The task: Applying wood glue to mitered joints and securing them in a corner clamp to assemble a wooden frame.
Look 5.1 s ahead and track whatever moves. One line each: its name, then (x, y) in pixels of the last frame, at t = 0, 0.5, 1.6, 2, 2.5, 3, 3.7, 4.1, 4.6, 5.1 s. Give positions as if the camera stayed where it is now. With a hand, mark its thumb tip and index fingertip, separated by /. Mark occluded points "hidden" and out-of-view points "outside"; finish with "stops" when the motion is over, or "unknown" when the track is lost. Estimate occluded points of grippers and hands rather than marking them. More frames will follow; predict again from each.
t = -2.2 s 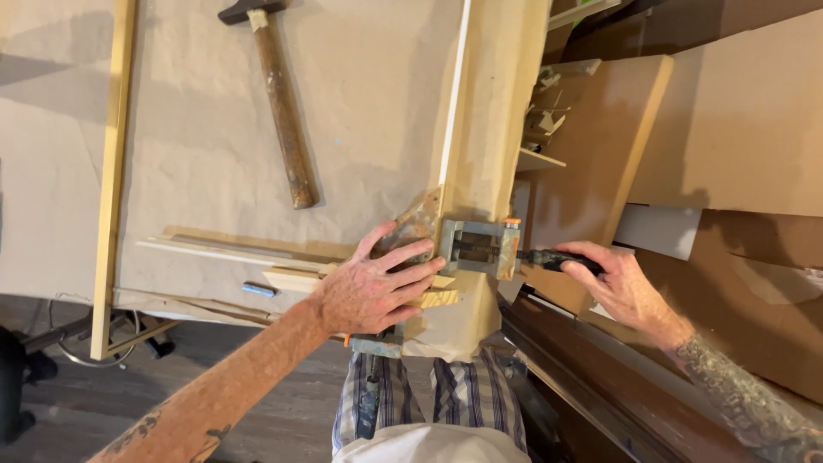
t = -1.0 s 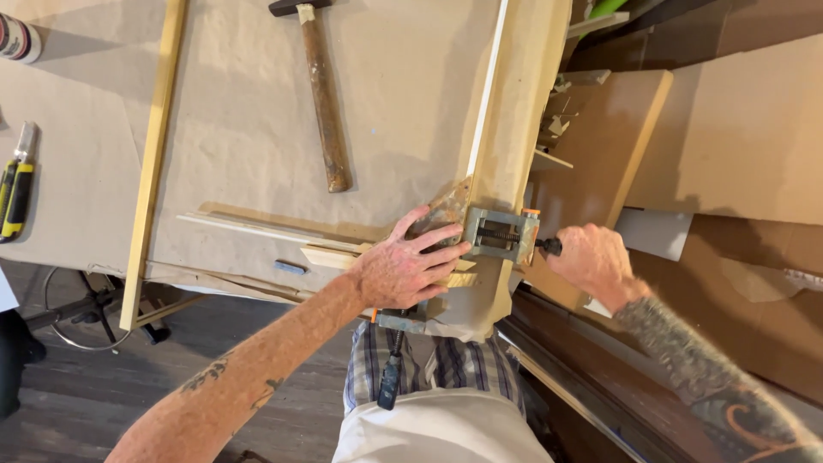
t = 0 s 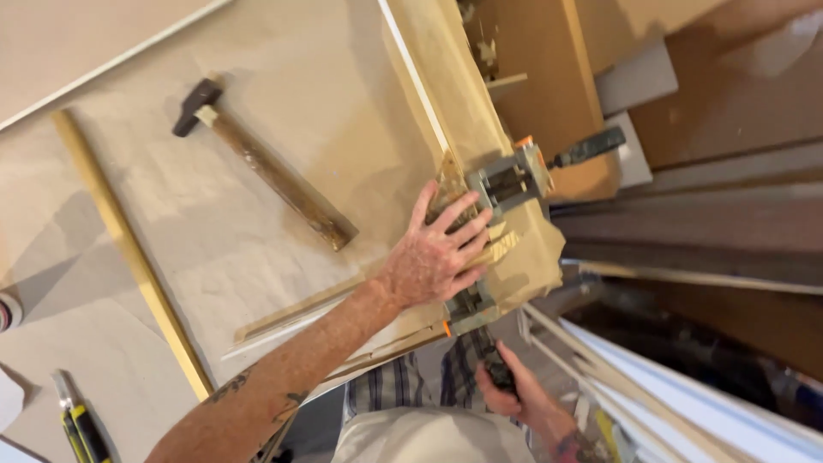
black-handled clamp screw: (496, 369) (501, 362) (515, 377) (521, 383) stops
short white-edged frame molding: (315, 310) hidden (432, 265) (340, 281) (340, 281) (340, 281) (340, 281) (340, 281) (414, 277) (416, 279)
mitered pine spacer block: (489, 255) (489, 255) (441, 279) (437, 284) (409, 295) (400, 300) (394, 302) (450, 275) (443, 284) (444, 283)
left hand: (487, 274)/(485, 236) (487, 270)/(485, 234) (399, 279)/(396, 250) (393, 280)/(394, 261) (462, 289)/(491, 242) (454, 286)/(482, 241) (457, 287)/(474, 244) (438, 288)/(449, 236) (383, 299)/(392, 291) (388, 296)/(394, 288)
right hand: (498, 343)/(486, 387) (491, 357)/(500, 384) (446, 296)/(506, 251) (450, 296)/(491, 259) (489, 282)/(494, 261) (496, 238)/(498, 230) (490, 242)/(491, 240) (479, 273)/(495, 252) (472, 275)/(495, 259) (463, 277)/(490, 261)

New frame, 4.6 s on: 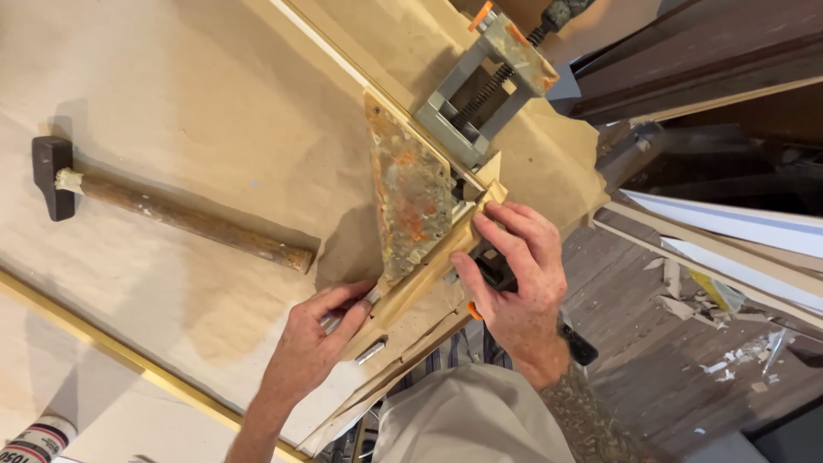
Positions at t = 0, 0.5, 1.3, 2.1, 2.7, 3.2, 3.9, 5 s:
short white-edged frame molding: (369, 300) (377, 295) (375, 298) (372, 299) (368, 296) (456, 219) (423, 287) (398, 309)
mitered pine spacer block: (424, 277) (429, 275) (435, 274) (435, 273) (439, 267) (477, 246) (459, 264) (456, 283)
left hand: (368, 307)/(379, 288) (372, 302)/(380, 284) (371, 299)/(379, 281) (371, 298)/(377, 280) (371, 298)/(376, 277) (470, 261)/(481, 193) (454, 239)/(447, 231) (472, 235)/(485, 191)

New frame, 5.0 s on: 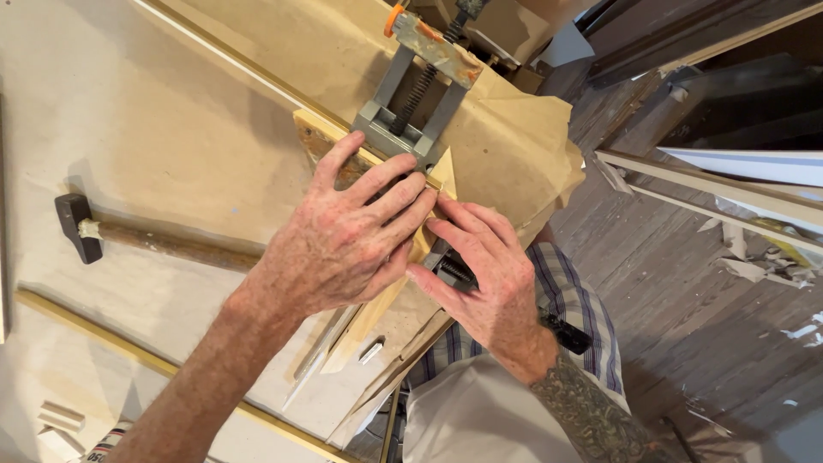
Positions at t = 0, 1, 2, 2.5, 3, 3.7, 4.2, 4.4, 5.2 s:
black-handled clamp screw: (567, 334) (567, 334) (567, 334) (567, 334) (553, 328) (539, 315) (547, 327) (546, 328) (524, 306)
short white-edged frame molding: (342, 322) (342, 322) (354, 316) (354, 315) (349, 316) (344, 320) (341, 320) (339, 322) (320, 332)
mitered pine spacer block: (386, 293) (406, 263) stops
left hand: (418, 238)/(425, 193) (413, 242)/(430, 190) (415, 245)/(437, 189) (412, 250)/(432, 194) (410, 248)/(426, 199) (408, 252)/(424, 200) (406, 250)/(421, 199) (402, 248)/(417, 200) (390, 113)/(323, 53)
right hand: (407, 260)/(431, 221) (467, 227)/(477, 165) (597, 216)/(560, 205) (586, 275)/(588, 239) (535, 349)/(548, 308) (548, 323)/(532, 308) (539, 343)/(539, 305) (539, 343)/(532, 306) (507, 321)/(546, 334)

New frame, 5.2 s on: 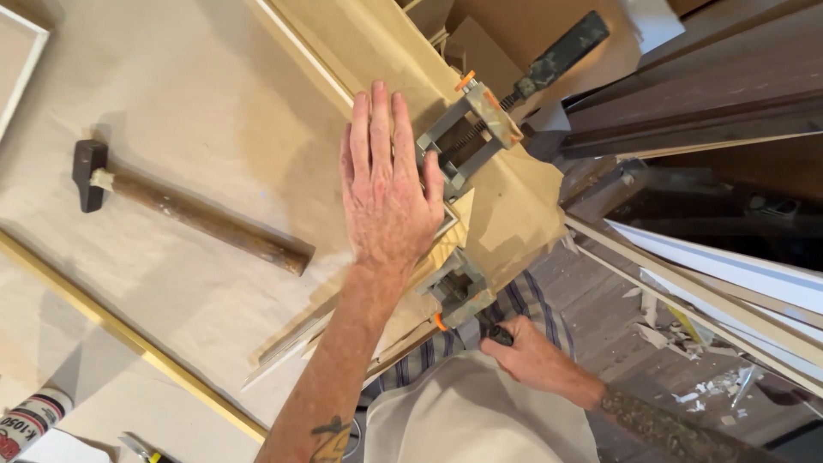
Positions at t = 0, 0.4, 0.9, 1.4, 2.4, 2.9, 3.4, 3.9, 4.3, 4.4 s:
black-handled clamp screw: (498, 333) (501, 333) (523, 350) stops
gray strip of brad nails: (354, 352) (354, 352) (354, 352) (354, 352) (354, 352) (354, 352) (354, 352) (354, 352) (358, 381) (361, 394)
left hand: (433, 154)/(396, 96) (435, 152)/(392, 94) (428, 152)/(400, 94) (429, 150)/(398, 94) (443, 146)/(405, 93) outside outside (371, 432)/(354, 414) (370, 378)/(368, 366) (375, 388)/(372, 371)
right hand: (479, 345)/(512, 360) (484, 357)/(520, 356) (481, 273)/(492, 202) (483, 246)/(508, 191) (528, 243)/(511, 219) outside outside outside outside outside

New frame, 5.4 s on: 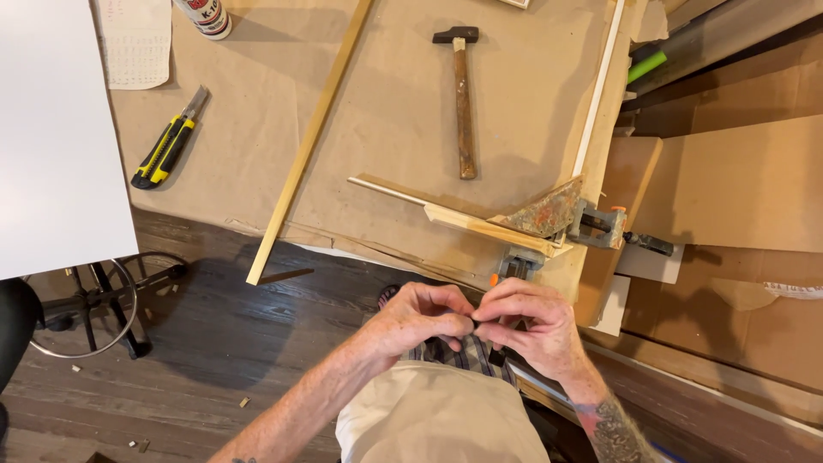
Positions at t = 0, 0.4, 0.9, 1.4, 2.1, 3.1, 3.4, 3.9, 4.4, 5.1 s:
wooden-handled hammer: (462, 103) (462, 103) (462, 103) (462, 103) (462, 103) (469, 104) (578, 135) (595, 198) (587, 203) (586, 201)
gray strip of brad nails: (465, 318) (421, 265) (407, 247) (397, 233) stops
tiny brad nail: hidden (516, 299) (519, 311) (496, 317) (456, 323) hidden hidden (569, 236) stops
left hand: (477, 328)/(478, 319) (433, 277)/(435, 264) (425, 256)/(423, 243) (490, 323)/(489, 323) (401, 337)/(396, 292) (521, 264)/(517, 266) (558, 247)/(555, 247) (561, 240)/(561, 240) stops
right hand: (472, 332)/(474, 319) (523, 304)/(517, 303) (526, 313)/(539, 335) (501, 317)/(513, 348) (464, 326)/(456, 323) (459, 123)/(478, 101) (564, 172)/(573, 169) (577, 241)/(590, 247) (572, 237)/(587, 244) (567, 236)/(584, 243)

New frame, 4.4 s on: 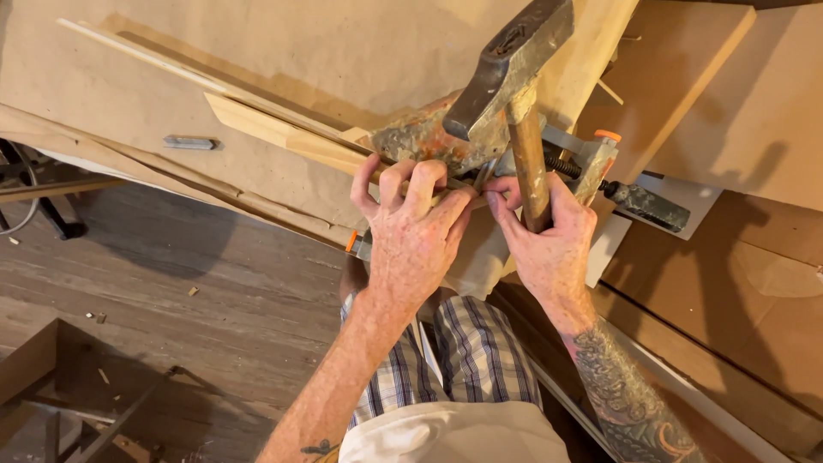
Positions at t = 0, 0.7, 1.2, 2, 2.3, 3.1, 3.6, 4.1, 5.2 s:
wooden-handled hammer: (525, 129) (521, 123) (518, 126) (519, 129) (573, 144) (537, 291) (527, 285) stops
left hand: (470, 193)/(460, 203) (465, 190)/(460, 203) (464, 192)/(457, 202) (465, 193)/(458, 205) (463, 192)/(460, 201) (460, 203)/(461, 204) (452, 204)/(459, 205) (455, 203)/(463, 198) (461, 201)/(462, 195)
right hand: (491, 189)/(508, 209) (482, 187)/(505, 207) (485, 190)/(506, 209) (484, 189)/(506, 211) (515, 209)/(532, 224) (542, 349)/(559, 291) (538, 346)/(554, 288) stops

